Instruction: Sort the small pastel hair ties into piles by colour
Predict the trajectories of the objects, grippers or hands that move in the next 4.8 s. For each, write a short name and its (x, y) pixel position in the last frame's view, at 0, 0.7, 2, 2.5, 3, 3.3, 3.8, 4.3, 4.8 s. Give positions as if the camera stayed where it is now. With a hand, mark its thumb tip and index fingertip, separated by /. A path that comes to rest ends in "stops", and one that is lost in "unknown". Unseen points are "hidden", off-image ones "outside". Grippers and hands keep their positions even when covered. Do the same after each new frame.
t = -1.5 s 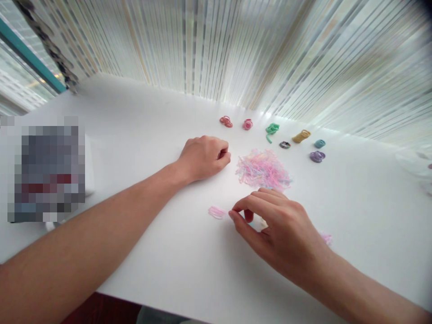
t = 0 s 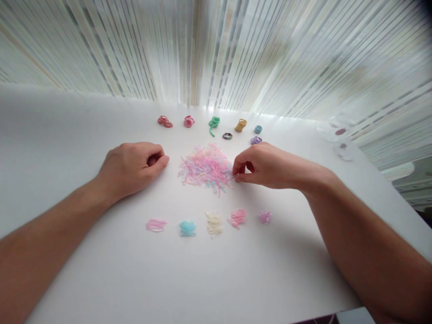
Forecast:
light pink hair tie: (232, 177) (232, 184) (172, 223) (152, 236) (150, 234) (150, 233) (150, 234) (151, 233) hidden
right hand: (241, 177)/(237, 180) (240, 184)/(243, 189) (191, 220)/(192, 232) (169, 234)/(174, 242) (165, 232)/(169, 241) (164, 232)/(170, 240) (166, 232)/(176, 244) (160, 246)/(175, 254) (249, 169)/(247, 175)

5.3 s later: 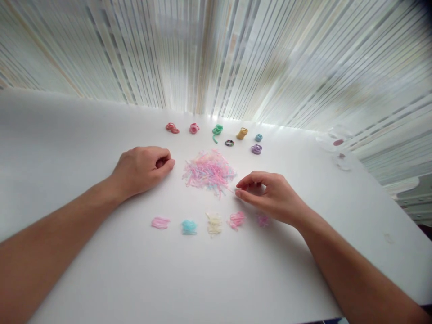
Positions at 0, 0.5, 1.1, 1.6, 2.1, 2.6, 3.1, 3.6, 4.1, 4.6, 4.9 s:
light pink hair tie: (231, 190) (231, 190) (228, 190) (229, 191) (238, 188) (236, 182) (237, 187) (237, 190) (241, 189) stops
right hand: (239, 193)/(238, 192) (236, 193)/(235, 197) (235, 194)/(237, 195) (238, 189)/(239, 195) (243, 191)/(249, 188) (246, 186)/(242, 186) (245, 188)/(242, 191) (243, 192)/(243, 191) (243, 194)/(247, 197) (246, 195)/(246, 192) (249, 197)/(251, 197)

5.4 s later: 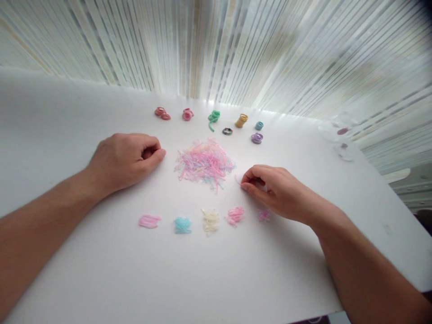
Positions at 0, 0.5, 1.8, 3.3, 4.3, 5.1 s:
light pink hair tie: (238, 180) (231, 189) (146, 227) hidden hidden hidden
left hand: (160, 152)/(152, 158) (161, 153)/(154, 161) (163, 154)/(161, 163) (160, 151)/(151, 161) stops
right hand: (245, 185)/(246, 189) (236, 194)/(243, 205) (160, 226)/(163, 238) (236, 155)/(237, 158) (236, 170)/(237, 169) (239, 170)/(241, 172)

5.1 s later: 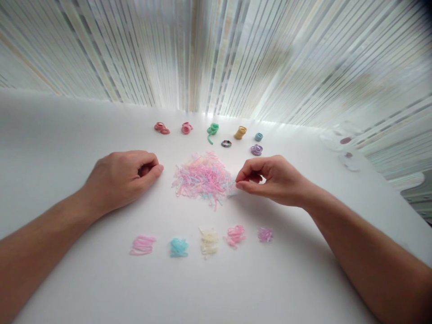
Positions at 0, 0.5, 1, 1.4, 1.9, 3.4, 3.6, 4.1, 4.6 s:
pink hair tie: (232, 184) (238, 169) (233, 173) (232, 174) (233, 173) (238, 205) (238, 205) (236, 206) (234, 201)
right hand: (239, 185)/(241, 187) (237, 176)/(243, 179) (237, 175)/(240, 181) (236, 174)/(240, 181) (236, 173)/(245, 181) (251, 201)/(246, 203) (247, 203)/(243, 205) (244, 204)/(245, 208) (242, 201)/(246, 205)

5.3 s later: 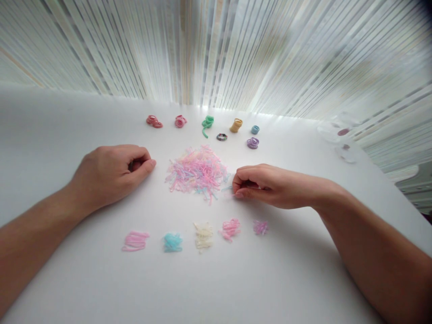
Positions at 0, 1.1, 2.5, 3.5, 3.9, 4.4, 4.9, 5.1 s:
pink hair tie: (229, 195) (228, 195) (236, 210) (231, 230) hidden hidden hidden hidden
right hand: (238, 195)/(240, 199) (237, 194)/(242, 198) (242, 207)/(248, 214) (238, 229)/(236, 237) (246, 215)/(251, 223) (235, 177)/(243, 179) (238, 190)/(234, 187) (237, 190)/(234, 189)

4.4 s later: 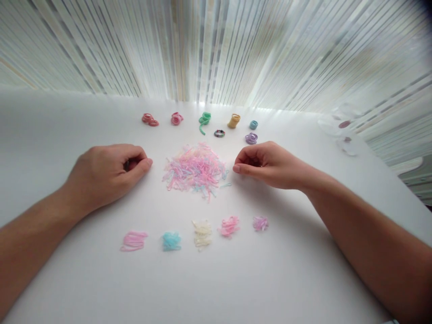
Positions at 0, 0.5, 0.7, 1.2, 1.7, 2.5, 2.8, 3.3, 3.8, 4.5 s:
right hand: (233, 174)/(242, 175) (237, 187)/(233, 185) (235, 188)/(233, 186) (233, 189)/(234, 188) stops

